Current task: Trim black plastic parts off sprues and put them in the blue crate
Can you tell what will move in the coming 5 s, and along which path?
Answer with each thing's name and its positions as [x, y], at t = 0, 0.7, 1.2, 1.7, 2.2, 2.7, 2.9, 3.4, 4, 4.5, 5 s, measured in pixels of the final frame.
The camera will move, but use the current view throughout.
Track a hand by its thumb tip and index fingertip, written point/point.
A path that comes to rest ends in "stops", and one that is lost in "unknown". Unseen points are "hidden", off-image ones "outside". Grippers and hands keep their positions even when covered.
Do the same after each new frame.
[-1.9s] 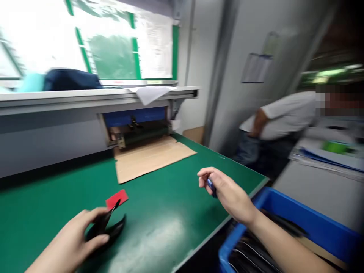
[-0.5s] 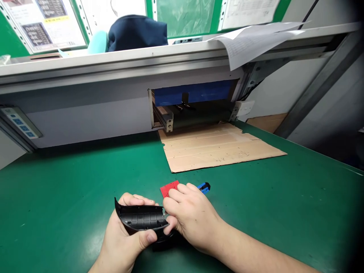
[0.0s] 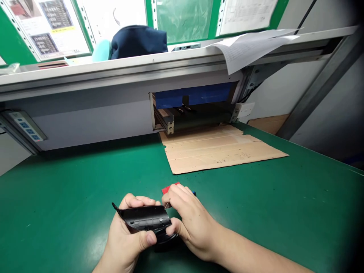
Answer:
curved black plastic shell: [143, 217] [140, 201] [134, 207] [134, 209] [136, 217] [131, 213] [129, 212] [129, 202] [137, 202] [133, 202] [142, 210]
curved black plastic shell: [165, 240] [171, 237] [162, 259] [164, 252] [169, 248] [168, 250] [172, 247] [160, 254] [162, 241] [160, 252] [162, 226]
blue utility knife: [183, 199] [190, 203] [192, 222] [201, 225] [200, 217] [199, 220] [196, 216] [201, 234] [196, 222] [193, 220] [192, 206]
left hand: [154, 231]/[140, 207] [149, 208]/[144, 192] [144, 218]/[134, 195] [141, 218]/[130, 200] [147, 225]/[135, 208] [141, 221]/[129, 207] [139, 217]/[124, 205] [129, 206]/[123, 188] [130, 199]/[136, 190] [132, 195]/[134, 193] [178, 249]/[178, 243]
right hand: [170, 228]/[165, 210] [179, 225]/[178, 226] [173, 234]/[167, 240] [175, 228]/[168, 235] [175, 229]/[170, 232] [171, 229]/[168, 231] [172, 235]/[167, 235] [174, 233]/[164, 235] [176, 224]/[169, 226] [171, 230]/[168, 231] [168, 211]/[168, 211]

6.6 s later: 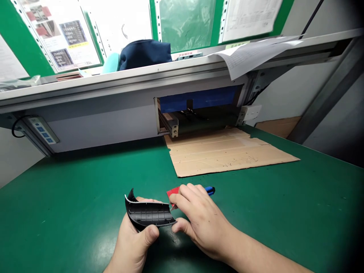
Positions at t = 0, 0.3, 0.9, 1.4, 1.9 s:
curved black plastic shell: [134, 197] [134, 199] [133, 203] stops
curved black plastic shell: [150, 214] [150, 217] [151, 221] [151, 224] [149, 218]
blue utility knife: [196, 197] [197, 199] [193, 204] [189, 210] [193, 210]
left hand: [156, 224]/[155, 204] [157, 227]/[152, 205] [156, 233]/[152, 207] [156, 237]/[152, 210] [160, 231]/[151, 206]
right hand: [173, 226]/[171, 205] [169, 227]/[179, 214] [181, 233]/[177, 221] [180, 234]/[182, 228] [175, 223]/[171, 222]

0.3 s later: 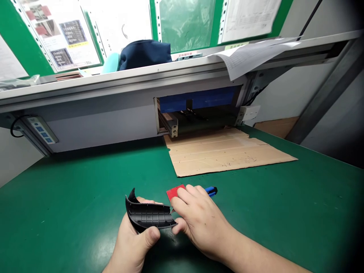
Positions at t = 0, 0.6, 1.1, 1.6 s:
blue utility knife: [197, 198] [193, 203] [189, 209] [193, 209]
left hand: [157, 226]/[152, 205] [157, 232]/[153, 206] [157, 235]/[153, 209] [161, 230]/[151, 205]
right hand: [169, 225]/[179, 214] [182, 231]/[177, 220] [180, 232]/[182, 227] [175, 222]/[171, 221]

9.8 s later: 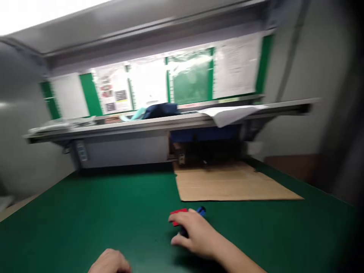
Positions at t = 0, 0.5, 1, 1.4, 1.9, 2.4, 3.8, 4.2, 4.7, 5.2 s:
blue utility knife: [193, 218] [204, 230] stops
red square sanding pad: [179, 217] [179, 217] [179, 217] [179, 217] [181, 199] [188, 200] [175, 213] [174, 216] [179, 207] [180, 207]
black plastic sprue with molded parts: hidden hidden [209, 156] [157, 178] [140, 191] [142, 200] [161, 216] [159, 212] stops
right hand: [175, 241]/[172, 224] [179, 226]/[182, 227] unknown

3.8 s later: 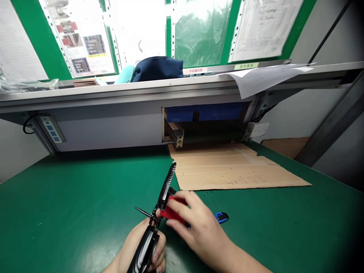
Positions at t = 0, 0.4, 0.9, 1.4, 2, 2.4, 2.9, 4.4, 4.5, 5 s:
red square sanding pad: [173, 210] [171, 215] [178, 204] [180, 205] [184, 200] [180, 206] [182, 205] [192, 199] stops
black plastic sprue with molded parts: [155, 218] [151, 216] [153, 215] [151, 217] [150, 217] [149, 221] [148, 223] hidden [171, 257] [165, 209]
left hand: [155, 218]/[167, 232] [154, 219]/[156, 250] [153, 221]/[157, 252] [155, 219]/[170, 217] [155, 216]/[164, 219] [154, 219]/[164, 218] [153, 219]/[162, 217] outside [162, 227]/[151, 242] [161, 212]/[163, 219]
right hand: [173, 216]/[166, 205] [174, 217]/[166, 205] [177, 218]/[167, 207] [180, 207]/[173, 196] [188, 206]/[175, 201] [187, 213]/[177, 207] [186, 215]/[175, 195] [188, 270]/[192, 270] [184, 226]/[184, 226] [179, 215]/[177, 205]

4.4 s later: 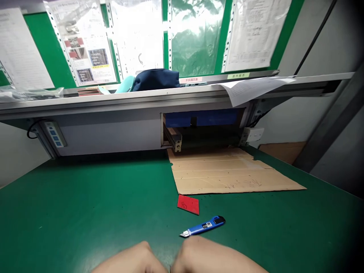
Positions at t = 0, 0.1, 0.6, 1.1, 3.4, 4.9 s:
blue utility knife: [204, 226] [204, 226] [204, 226] [204, 226] hidden [198, 215]
black plastic sprue with molded parts: hidden [167, 257] [163, 212] [134, 190] hidden hidden
black ribbed plastic shells: hidden hidden hidden [155, 236] [154, 213] [162, 246]
left hand: outside [159, 228]/[149, 243] [158, 214]/[160, 222] [124, 188]/[127, 200] [149, 218]/[163, 209] [170, 237]/[174, 257]
right hand: [185, 272]/[188, 272] [180, 229]/[180, 228] [176, 219]/[174, 208] [155, 262]/[149, 229] unknown

